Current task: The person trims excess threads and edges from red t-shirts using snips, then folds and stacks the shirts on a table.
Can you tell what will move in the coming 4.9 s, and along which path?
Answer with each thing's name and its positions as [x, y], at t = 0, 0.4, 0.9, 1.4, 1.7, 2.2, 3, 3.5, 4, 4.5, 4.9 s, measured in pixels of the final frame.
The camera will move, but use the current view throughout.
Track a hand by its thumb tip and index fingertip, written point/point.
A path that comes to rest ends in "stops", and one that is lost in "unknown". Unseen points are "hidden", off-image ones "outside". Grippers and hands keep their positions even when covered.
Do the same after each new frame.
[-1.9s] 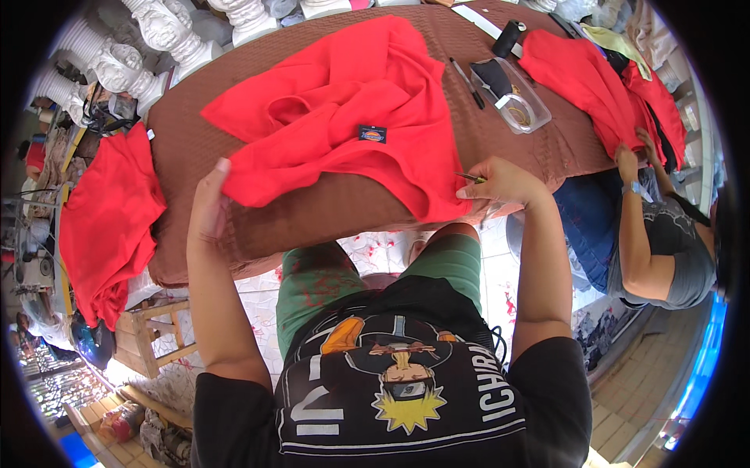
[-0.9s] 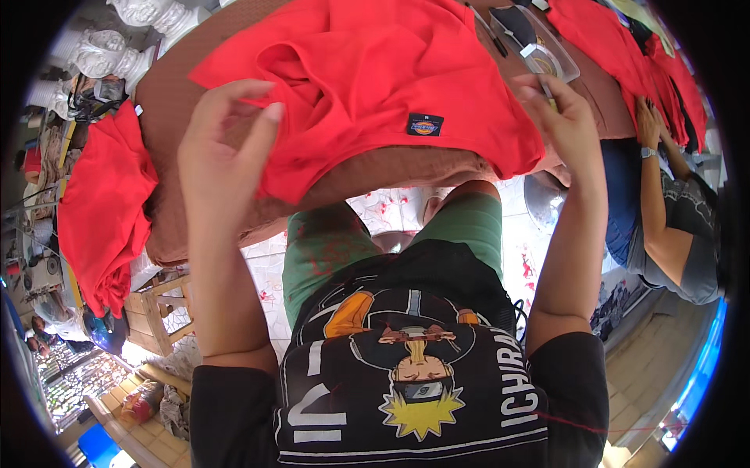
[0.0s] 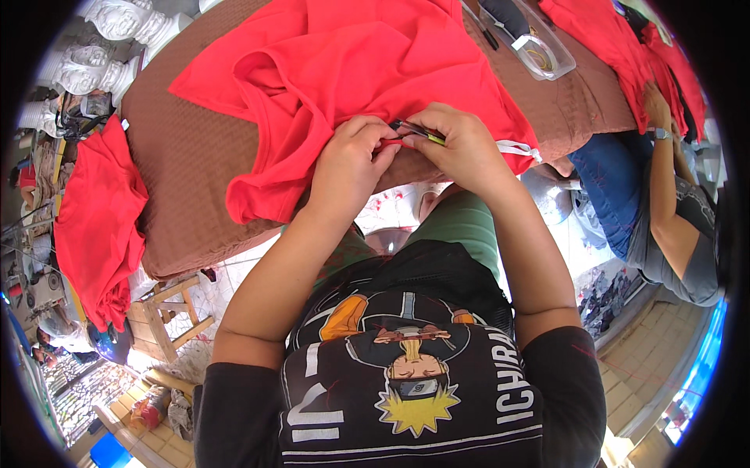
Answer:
red t-shirt: [352, 76] [352, 70] [348, 72] [348, 73] [340, 69] [331, 69] [310, 52] [317, 57] [336, 52] [336, 83] [327, 85]
thread snips with yellow-green handle: [424, 133] [416, 136] [417, 135] [430, 134] [421, 132] [432, 132] [403, 111] [422, 117] [476, 105] [555, 107] [522, 130]
left hand: [392, 147]/[389, 133] [393, 147]/[387, 132] [396, 147]/[389, 133] [398, 147]/[390, 135] [397, 146]/[390, 134] [398, 149]/[396, 135] [315, 129]/[328, 113] [342, 152]/[352, 130] [284, 123]/[276, 105] [146, 152]/[148, 146] [149, 149]/[150, 142]
right hand: [413, 141]/[409, 125] [409, 143]/[409, 130] [414, 137]/[411, 125] [414, 142]/[416, 128] [408, 140]/[411, 126] [419, 139]/[423, 128] [361, 125]/[366, 52] [384, 121]/[382, 99] [436, 109]/[445, 78] [536, 96]/[533, 91] [503, 132]/[511, 131]

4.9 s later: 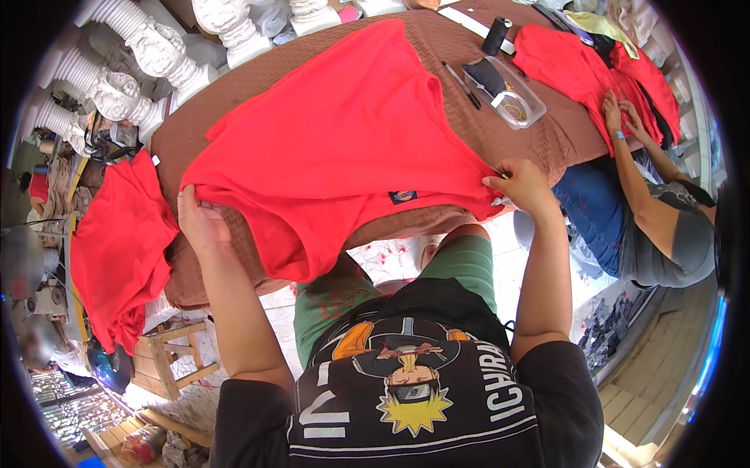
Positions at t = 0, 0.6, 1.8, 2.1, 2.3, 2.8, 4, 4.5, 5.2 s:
red t-shirt: [346, 146] [334, 225] [338, 118] [333, 128] [333, 128] [334, 125] [318, 136] [318, 134] [307, 139]
thread snips with yellow-green handle: [503, 173] hidden [519, 18] [519, 87] [519, 122] [474, 144] [451, 168] [439, 184] [403, 86]
left hand: [187, 185]/[187, 179] [76, 252]/[83, 226] [119, 120]/[121, 113] [253, 135]/[248, 119] [340, 173]/[339, 155] [362, 176]/[362, 161] [400, 169]/[401, 169] [412, 174]/[411, 175] [250, 132]/[220, 139]
right hand: [486, 177]/[494, 176] [604, 55]/[595, 52] [497, 15]/[499, 10] [498, 82]/[492, 74] [501, 122]/[494, 114] [457, 146]/[463, 136] [422, 187]/[421, 180] [435, 194]/[442, 177] [402, 85]/[408, 91]

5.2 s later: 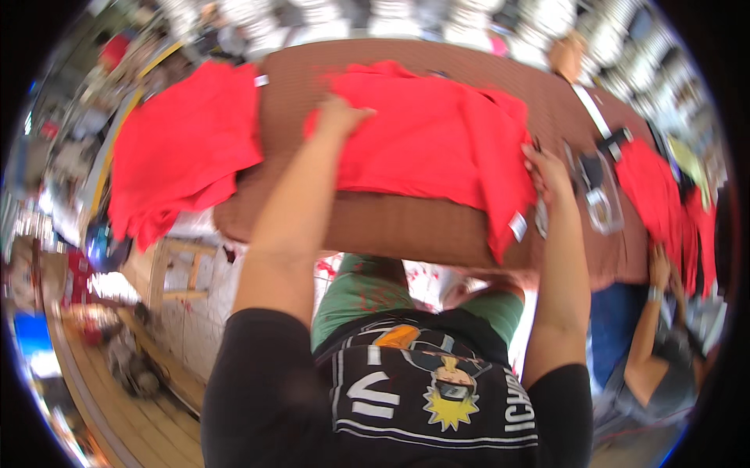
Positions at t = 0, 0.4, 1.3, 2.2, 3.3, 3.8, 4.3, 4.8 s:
red t-shirt: [422, 138] [482, 112] [450, 109] hidden hidden hidden hidden hidden
thread snips with yellow-green handle: [538, 149] [550, 153] [575, 162] [581, 312] [696, 192] [549, 135] [616, 188] [598, 104]
stack of red t-shirts: [187, 146] [187, 146] [194, 144] [538, 150] stops
red t-shirt: hidden hidden hidden hidden hidden [447, 91] [430, 106] [447, 51]
left hand: [386, 104]/[351, 93] [444, 43]/[428, 28] [195, 167]/[190, 187] [507, 78]/[521, 117] unknown
right hand: [538, 148]/[539, 155] [532, 127]/[535, 124] [573, 191]/[570, 172] [555, 309]/[548, 279] [678, 199]/[666, 188] [544, 130]/[550, 125] [594, 176]/[591, 172] [580, 104]/[585, 99]

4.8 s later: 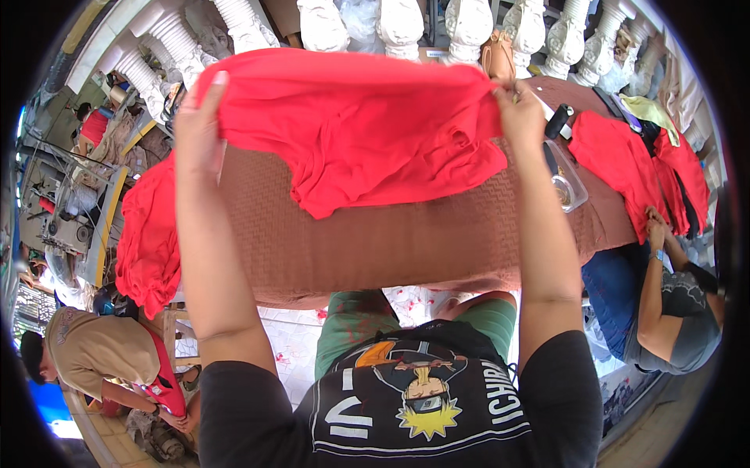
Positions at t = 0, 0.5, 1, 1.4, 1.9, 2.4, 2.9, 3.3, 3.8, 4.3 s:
thread snips with yellow-green handle: [512, 91] [664, 267] [553, 216] [508, 200] [477, 191] [521, 201] [533, 202] [510, 252] [614, 94] [595, 205]
red t-shirt: [357, 99] [365, 171] [365, 171] [365, 171] [386, 164] [426, 130] [409, 191] [400, 199] [421, 149] [400, 190]
left hand: [223, 80]/[230, 71] [137, 327]/[91, 210] unknown
right hand: [494, 98]/[499, 92] [650, 289]/[645, 205] [671, 371]/[677, 336] [682, 289]/[684, 271] [473, 198]/[470, 184] [497, 196]/[499, 188] [498, 203]/[494, 194] [479, 254]/[479, 247] [596, 66]/[599, 84] [575, 196]/[573, 184]

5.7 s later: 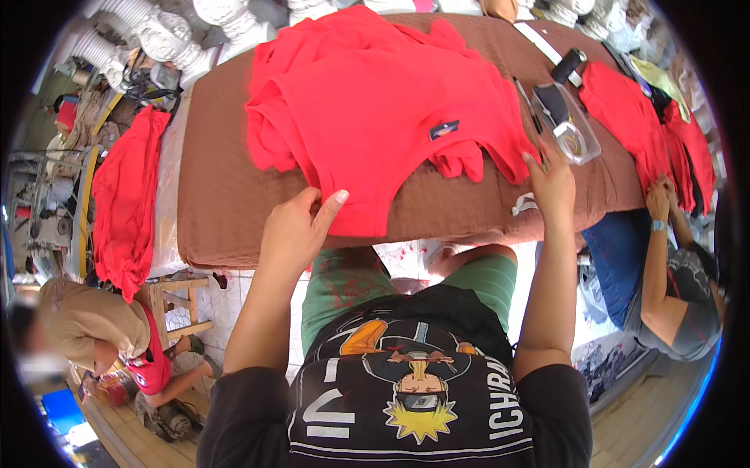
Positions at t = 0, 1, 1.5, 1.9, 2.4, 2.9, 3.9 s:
thread snips with yellow-green handle: [544, 159] hidden hidden hidden [589, 106] [527, 177] [543, 193]
red t-shirt: [381, 117] outside [317, 53] [400, 81] [370, 124] [387, 141] [387, 143]

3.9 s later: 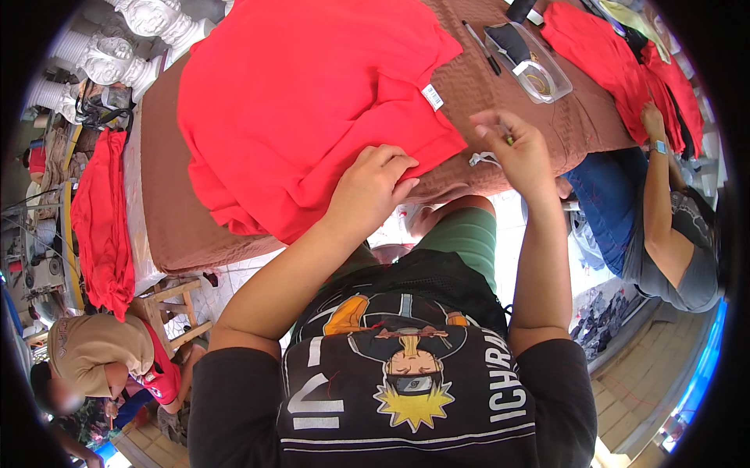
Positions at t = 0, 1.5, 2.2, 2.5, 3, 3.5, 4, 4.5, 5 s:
thread snips with yellow-green handle: [509, 137] [567, 77] [574, 94] [580, 86] [547, 106] [462, 52] outside hidden [514, 123]
red t-shirt: [322, 111] [362, 92] [355, 105] [348, 97] [316, 106] [328, 98] [273, 79] outside [321, 96]
left hand: [415, 184]/[412, 163] [209, 127]/[208, 92] [242, 115]/[261, 105] [204, 120]/[217, 107] [174, 162]/[188, 146] [212, 77]/[211, 86] [66, 87]/[81, 73] unknown
right hand: [480, 131]/[479, 122] [529, 71]/[523, 42] [554, 82]/[545, 71] [559, 77]/[551, 66] [532, 118]/[514, 111] [433, 51]/[443, 55] outside unknown

